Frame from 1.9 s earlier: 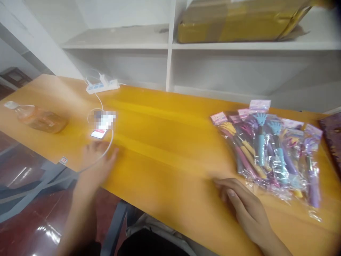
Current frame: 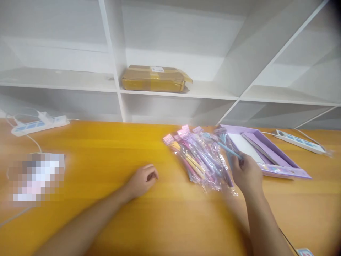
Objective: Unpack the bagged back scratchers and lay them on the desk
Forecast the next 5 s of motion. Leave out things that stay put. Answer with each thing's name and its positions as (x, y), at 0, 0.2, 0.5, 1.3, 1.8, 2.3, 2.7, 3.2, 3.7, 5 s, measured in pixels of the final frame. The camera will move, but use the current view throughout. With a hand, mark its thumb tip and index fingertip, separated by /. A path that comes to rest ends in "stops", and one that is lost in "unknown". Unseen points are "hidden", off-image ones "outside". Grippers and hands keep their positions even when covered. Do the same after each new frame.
yellow back scratcher: hidden hidden hidden hidden (167, 167) (158, 161) (153, 165) (152, 163) (146, 163) (178, 155)
bagged pink back scratcher: hidden hidden hidden hidden (166, 170) (156, 163) (152, 167) (151, 164) (153, 167) hidden
left hand: (152, 179)/(156, 181) (153, 179)/(157, 181) (152, 180)/(156, 182) (156, 184)/(159, 187) (153, 178)/(156, 176) (157, 166)/(150, 163) (156, 166)/(152, 162) (153, 162)/(148, 158) (146, 158)/(137, 151) (180, 155)/(179, 156)

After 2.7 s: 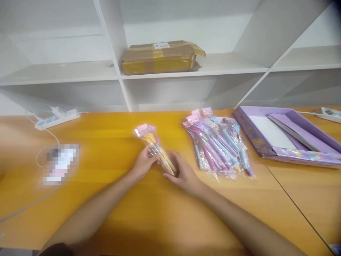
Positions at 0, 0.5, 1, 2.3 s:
yellow back scratcher: (159, 153) (158, 151) (152, 151) (186, 142)
left hand: (162, 154)/(159, 150) (159, 150)/(154, 147) (152, 147)/(143, 140) (188, 143)/(186, 144)
right hand: (164, 173)/(167, 152) (172, 166)/(174, 162) (173, 163)/(172, 160) (193, 148)/(199, 136)

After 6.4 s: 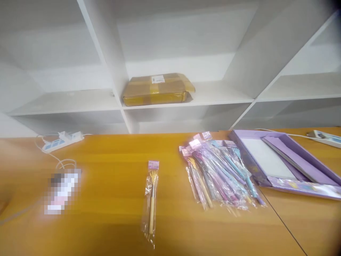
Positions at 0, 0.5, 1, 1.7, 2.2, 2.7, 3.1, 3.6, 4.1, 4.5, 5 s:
yellow back scratcher: (152, 202) (152, 202) (152, 202) (149, 198) (149, 198) (149, 211) (149, 210) (146, 208) (146, 206) (145, 214) (141, 207)
purple paper label: (153, 165) (153, 165) (153, 165) (157, 165) (159, 164) (155, 170) (157, 171) (159, 172) (157, 171) (158, 178) (160, 175)
clear plastic bag: (151, 208) (151, 208) (151, 208) (147, 204) (147, 204) (148, 213) (148, 211) (145, 210) (145, 209) (143, 218) (139, 209)

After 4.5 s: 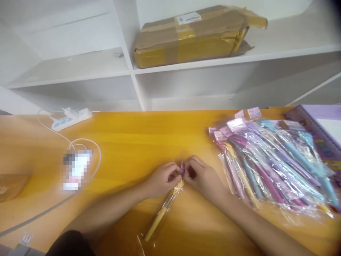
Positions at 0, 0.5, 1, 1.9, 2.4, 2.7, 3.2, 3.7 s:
yellow back scratcher: (165, 208) (160, 200) (159, 197) (155, 211) (171, 175) (195, 167) (207, 190) (191, 207)
purple paper label: (182, 169) (185, 166) (186, 167) (123, 186) stops
clear plastic bag: (163, 212) (157, 203) (155, 200) (155, 212) (173, 175) (198, 166) (242, 173) hidden
left hand: (181, 176)/(181, 177) (183, 170)/(184, 170) (182, 169)/(183, 172) (185, 185)/(185, 186) unknown
right hand: (189, 168)/(188, 170) (196, 155)/(198, 157) (195, 158)/(190, 165) (177, 144)/(166, 157) (174, 172)/(175, 176) (221, 148)/(210, 156) outside/(276, 167) unknown

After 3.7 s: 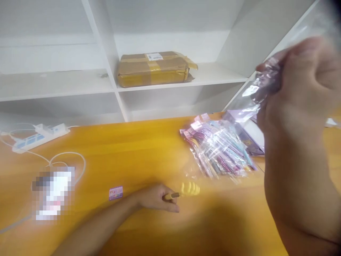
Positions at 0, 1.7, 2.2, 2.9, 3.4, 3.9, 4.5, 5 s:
yellow back scratcher: (178, 193) (159, 153) stops
yellow back scratcher: (204, 158) (204, 158) (204, 158) (194, 177) (170, 211) (168, 212) (158, 216) (161, 217)
pink paper label: hidden hidden hidden (174, 146) (161, 173) (165, 174) (170, 177) (167, 157)
clear plastic bag: (256, 92) (163, 152) stops
clear plastic bag: hidden hidden hidden (193, 176) (170, 209) (168, 211) (157, 216) (161, 218)
left hand: (180, 213)/(168, 208) (162, 173)/(165, 167) (162, 174)/(164, 162) (165, 169)/(166, 162) (167, 176)/(167, 180) (167, 183)/(167, 183) (167, 180)/(171, 183) (168, 184)/(171, 184)

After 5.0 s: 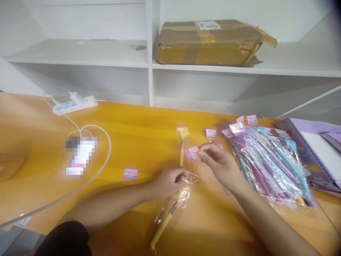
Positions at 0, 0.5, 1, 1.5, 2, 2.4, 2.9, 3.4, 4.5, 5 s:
yellow back scratcher: (172, 212) (169, 217) (182, 200) (212, 166) (213, 174) (199, 194) (189, 183) (180, 173) (171, 145) (170, 141)
pink paper label: (193, 153) (123, 176) stops
clear plastic bag: (185, 147) (185, 147) (185, 147) (185, 147) (185, 147) (185, 147) (185, 147) (185, 147) (185, 147) (193, 160)
clear plastic bag: (171, 212) (168, 216) (180, 204) (210, 166) (245, 165) (279, 185) (238, 156) (224, 146) (191, 157) (203, 167)
left hand: (186, 182)/(189, 183) (189, 182)/(189, 184) (183, 169)/(182, 161) (191, 191)/(192, 170) (196, 201)/(190, 183) (198, 230)/(194, 210) unknown
right hand: (196, 152)/(196, 156) (154, 153)/(153, 155) (188, 165)/(184, 163) (235, 135)/(229, 136) (282, 145)/(270, 149) (304, 173)/(291, 178) unknown

